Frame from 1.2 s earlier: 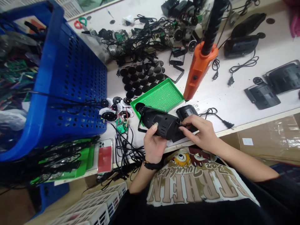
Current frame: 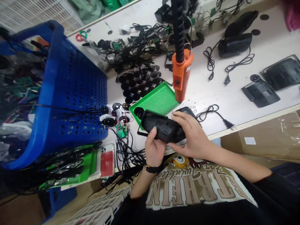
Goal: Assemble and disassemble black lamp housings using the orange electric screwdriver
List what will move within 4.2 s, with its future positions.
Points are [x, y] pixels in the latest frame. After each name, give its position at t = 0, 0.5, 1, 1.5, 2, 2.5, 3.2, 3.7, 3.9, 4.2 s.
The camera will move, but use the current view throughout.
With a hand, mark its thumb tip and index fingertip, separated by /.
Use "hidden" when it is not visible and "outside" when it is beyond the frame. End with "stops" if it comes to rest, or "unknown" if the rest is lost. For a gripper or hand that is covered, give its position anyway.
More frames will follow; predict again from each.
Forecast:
black lamp cover with bracket: [161, 126] [171, 119] [175, 115] [170, 111] [167, 107] stops
black lamp body with electronics and cord: [158, 133] [160, 132] [167, 140] [167, 137] [166, 129] [164, 128] [162, 128] [168, 128] [166, 128] [165, 127]
left hand: [155, 126]/[158, 121] [146, 133]/[155, 120] [154, 134]/[160, 126] [157, 129]/[160, 123] [165, 127]/[156, 115] [168, 125]/[149, 116] [167, 124]/[147, 116] [170, 125]/[156, 114] [161, 125]/[158, 114] [153, 117]/[154, 113]
right hand: [170, 141]/[170, 120] [175, 135]/[178, 112] [176, 125]/[177, 107] [178, 124]/[176, 112] [186, 125]/[180, 123] [182, 130]/[177, 127] [180, 131]/[174, 130] [185, 133]/[179, 135] [183, 136]/[176, 134] [182, 136]/[174, 133]

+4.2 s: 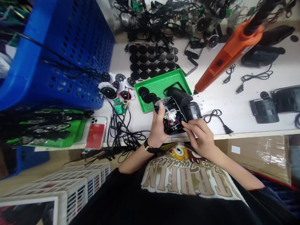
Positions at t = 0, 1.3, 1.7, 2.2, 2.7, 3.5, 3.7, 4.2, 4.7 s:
black lamp body with electronics and cord: [172, 116] [174, 118] [173, 119] [171, 120] [171, 120] [172, 119] [172, 119] [174, 121] [176, 122]
right hand: [186, 129]/[181, 123] [189, 126]/[187, 123] [184, 125]/[177, 122] [174, 126]/[180, 103] [172, 125]/[174, 106] [172, 123]/[172, 106] [173, 123]/[173, 106] [177, 120]/[174, 107] [178, 118]/[173, 108]

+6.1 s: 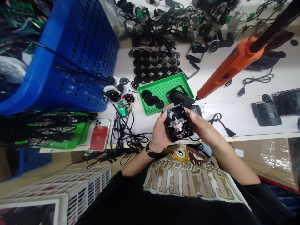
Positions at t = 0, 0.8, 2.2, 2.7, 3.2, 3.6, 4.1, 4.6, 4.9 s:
black lamp cover with bracket: [180, 98] [180, 98] [180, 98] [180, 98] [180, 98] [180, 98] [177, 99] [179, 96] [201, 105]
black lamp body with electronics and cord: [178, 123] [171, 122] hidden hidden [172, 117] [172, 122] [165, 123] [162, 122] [168, 121]
left hand: [166, 111]/[173, 105] [161, 109]/[166, 106] unknown
right hand: [189, 112]/[178, 107] [217, 113]/[216, 105] [240, 117]/[244, 115] [240, 117]/[245, 115] [244, 118]/[249, 116] [252, 121]/[245, 120] [175, 106]/[182, 90] [177, 108]/[184, 87] [192, 127]/[217, 98]

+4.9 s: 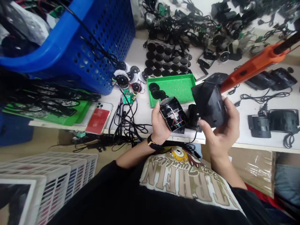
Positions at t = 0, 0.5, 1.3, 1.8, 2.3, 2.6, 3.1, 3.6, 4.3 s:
black lamp cover with bracket: [210, 103] [203, 106] [183, 110] [181, 109] [176, 107] [176, 107] [175, 106] [177, 107] [183, 120]
black lamp body with electronics and cord: [173, 114] [176, 112] [173, 114] [175, 116] [173, 113] [173, 112] [172, 111] [175, 111] [184, 126]
left hand: [157, 101]/[169, 98] [161, 98]/[172, 96] [159, 102]/[169, 96] [182, 111]/[168, 96] [183, 107]/[169, 98] [182, 105]/[171, 95] [180, 103]/[173, 97] [178, 101]/[180, 101] [191, 133]/[181, 104]
right hand: [198, 122]/[227, 99] [195, 124]/[220, 100] [178, 124]/[192, 104] [177, 125]/[189, 106] [174, 125]/[186, 103] [175, 124]/[186, 101] [173, 126]/[183, 103] [182, 125]/[197, 104] [194, 126]/[188, 105]

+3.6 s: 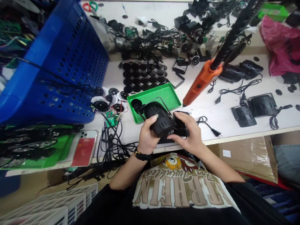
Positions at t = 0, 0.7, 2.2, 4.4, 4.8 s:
black lamp cover with bracket: [159, 119] [169, 130] [176, 122] hidden [259, 102]
black lamp body with electronics and cord: [157, 125] [168, 138] [173, 128] hidden [259, 106]
left hand: [156, 115]/[160, 113] [175, 144]/[162, 116] [177, 122]/[170, 109] [224, 155]/[232, 141] [209, 161]/[218, 151]
right hand: [167, 137]/[174, 114] [174, 138]/[167, 117] [184, 132]/[180, 109] unknown

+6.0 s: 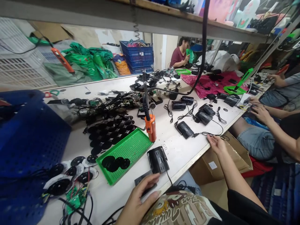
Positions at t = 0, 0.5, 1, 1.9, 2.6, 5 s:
closed black lamp housing: [158, 160] [158, 160] [158, 160] [141, 183] [137, 188] [137, 187]
orange electric screwdriver: [150, 127] [150, 127] [150, 127] [150, 127] [158, 149] [167, 164]
left hand: [157, 190]/[158, 176] [154, 186]/[155, 175] [150, 177]/[148, 170] [141, 182]/[136, 172] [137, 187]/[133, 175] [136, 184]/[128, 180]
right hand: [214, 131]/[212, 132] [210, 135]/[212, 133] [171, 141]/[169, 134] [155, 145]/[159, 126] [164, 153]/[151, 145] [154, 169]/[153, 154]

